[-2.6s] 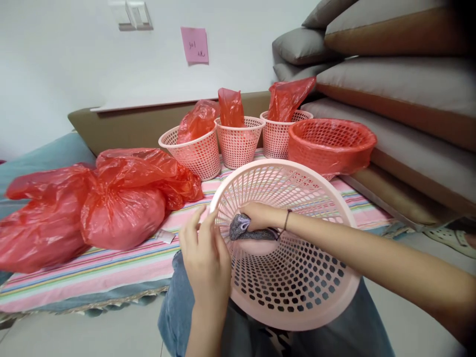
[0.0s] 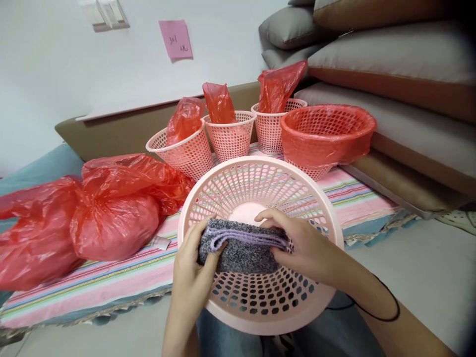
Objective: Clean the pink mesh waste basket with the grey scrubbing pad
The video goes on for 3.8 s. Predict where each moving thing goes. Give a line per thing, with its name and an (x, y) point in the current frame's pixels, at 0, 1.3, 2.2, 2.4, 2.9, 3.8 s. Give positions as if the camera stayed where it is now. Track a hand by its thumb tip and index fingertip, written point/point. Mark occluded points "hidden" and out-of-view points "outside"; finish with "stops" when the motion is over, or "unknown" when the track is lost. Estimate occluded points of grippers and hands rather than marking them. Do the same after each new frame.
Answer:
pink mesh waste basket: (260, 243) (281, 278) (288, 289) (283, 284) (274, 279) (269, 265)
grey scrubbing pad: (244, 247) hidden (248, 225) (248, 228) (247, 235) (254, 244)
left hand: (219, 240)/(215, 220) (216, 248)/(201, 222) (226, 247)/(226, 210) (224, 240)/(221, 209) (220, 235)/(213, 205) (206, 230)/(198, 207)

